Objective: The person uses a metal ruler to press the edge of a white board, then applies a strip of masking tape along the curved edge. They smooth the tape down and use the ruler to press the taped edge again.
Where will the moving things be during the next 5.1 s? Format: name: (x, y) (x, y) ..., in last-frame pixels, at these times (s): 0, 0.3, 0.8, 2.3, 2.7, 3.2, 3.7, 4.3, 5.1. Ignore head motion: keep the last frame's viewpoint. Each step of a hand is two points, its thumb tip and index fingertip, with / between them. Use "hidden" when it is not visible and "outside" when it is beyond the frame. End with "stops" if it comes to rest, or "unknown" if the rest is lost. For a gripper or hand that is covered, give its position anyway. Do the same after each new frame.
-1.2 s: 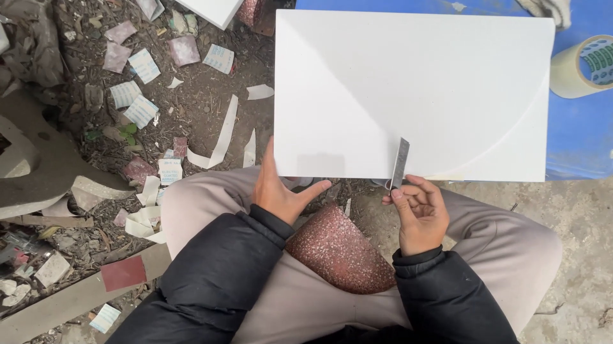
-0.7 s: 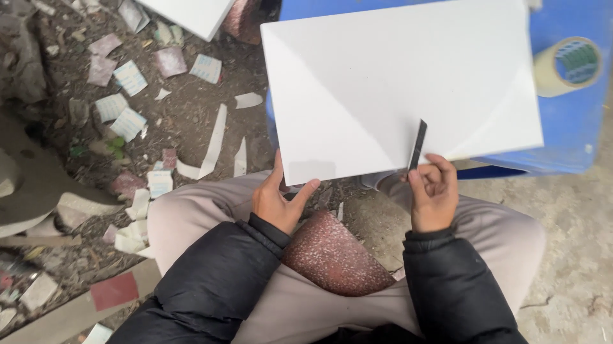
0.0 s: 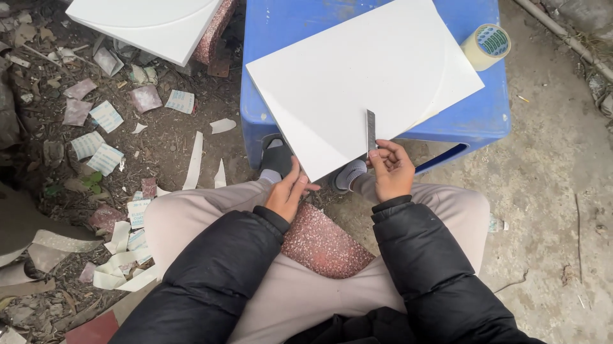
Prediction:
flat dark metal blade: (371, 133) (354, 144) (360, 141) (329, 180) (343, 155) (376, 172) (337, 164) (350, 164) (474, 114)
left hand: (302, 177)/(295, 157) (302, 176)/(297, 156) (301, 180)/(297, 157) (296, 178)/(296, 155) (296, 175)/(297, 158) (318, 207)/(320, 208) (289, 180)/(284, 156) (316, 182)/(306, 170) (302, 170)/(302, 173)
right hand: (373, 152)/(379, 141) (358, 160)/(362, 150) (363, 157)/(368, 149) (330, 197)/(337, 186) (346, 172)/(352, 162) (377, 190)/(386, 178) (341, 181)/(346, 169) (351, 182)/(357, 171) (472, 120)/(479, 123)

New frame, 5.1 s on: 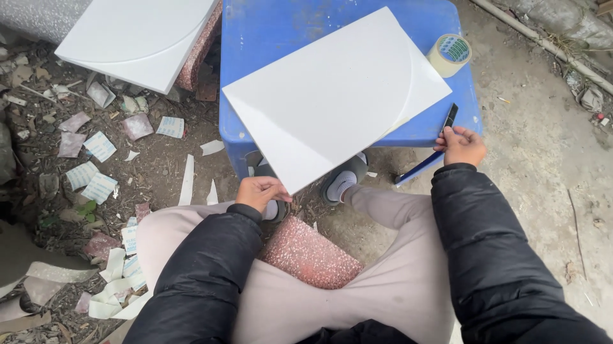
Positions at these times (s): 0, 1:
white rectangular board: (335, 96) (283, 110)
left hand: (286, 186)/(286, 189) (193, 155)/(184, 148)
right hand: (447, 126)/(454, 128) (387, 137)/(404, 130)

